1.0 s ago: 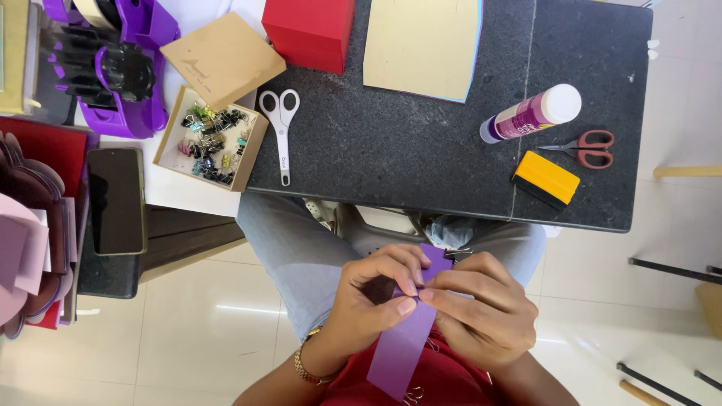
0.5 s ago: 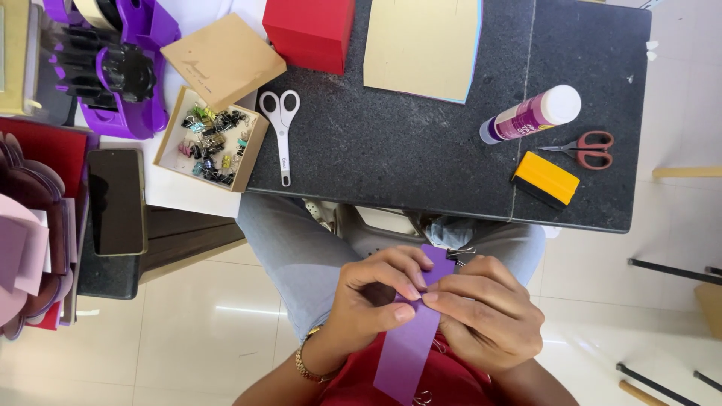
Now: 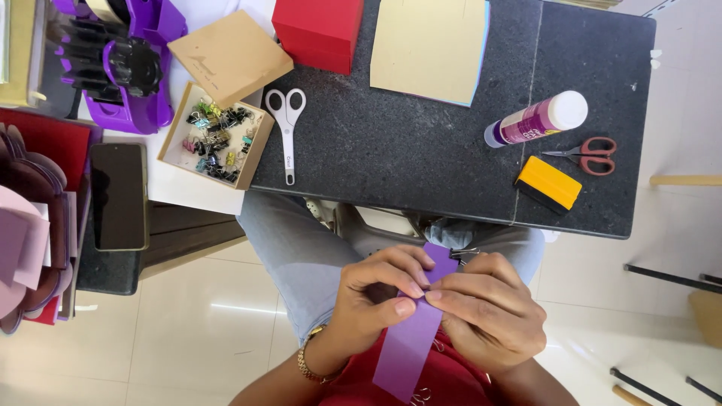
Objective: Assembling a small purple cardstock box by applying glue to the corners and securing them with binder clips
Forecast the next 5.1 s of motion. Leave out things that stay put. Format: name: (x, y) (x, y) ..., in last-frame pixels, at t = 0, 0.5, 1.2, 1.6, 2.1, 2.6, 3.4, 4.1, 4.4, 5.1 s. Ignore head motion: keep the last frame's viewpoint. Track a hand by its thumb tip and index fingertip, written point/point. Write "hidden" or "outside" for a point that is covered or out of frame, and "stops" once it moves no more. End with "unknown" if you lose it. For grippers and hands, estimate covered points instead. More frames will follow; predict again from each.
small purple cardstock box: (413, 325) (382, 311) (218, 323) (221, 316) (250, 316) (307, 313) (350, 318) (345, 327) (343, 327) (352, 323)
gold binder clip: hidden hidden hidden hidden (242, 125) (320, 84) (349, 281) (341, 274) (338, 294) hidden
left hand: (414, 301)/(418, 296) (375, 274)/(381, 270) (162, 305)/(176, 301) (168, 295)/(180, 291) (199, 291)/(208, 285) (246, 257)/(256, 254) (311, 273)/(317, 271) (306, 281)/(311, 274) (302, 294)/(307, 278) (344, 328)/(334, 303)
right hand: (443, 284)/(430, 296) (395, 289)/(413, 264) (232, 145)/(206, 133) (232, 152)/(236, 143) (221, 133)/(242, 123) (318, 91)/(334, 105) (362, 289)/(367, 286) (342, 324)/(334, 263) (349, 306)/(354, 288) (373, 291)/(349, 296)

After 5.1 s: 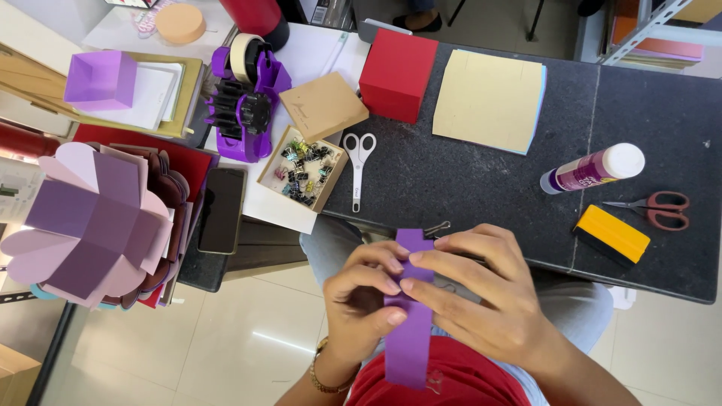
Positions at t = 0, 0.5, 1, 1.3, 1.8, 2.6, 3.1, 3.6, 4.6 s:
small purple cardstock box: (410, 309) (426, 325) (431, 327) (426, 326) (417, 308) (430, 319) (430, 318) (439, 328) (438, 331)
left hand: (403, 311)/(395, 293) (428, 318)/(400, 250) (435, 328)/(408, 255) (430, 326)/(400, 252) (413, 312)/(424, 233) (404, 283)/(438, 256) (429, 311)/(445, 257) (447, 334)/(452, 270) (431, 303)/(443, 279)
right hand: (430, 285)/(409, 286) (430, 301)/(413, 291) (433, 322)/(420, 296) (447, 302)/(426, 307) (419, 289)/(469, 259) (435, 279)/(440, 258) (442, 281)/(440, 278) (446, 287)/(434, 289) (438, 305)/(428, 290)

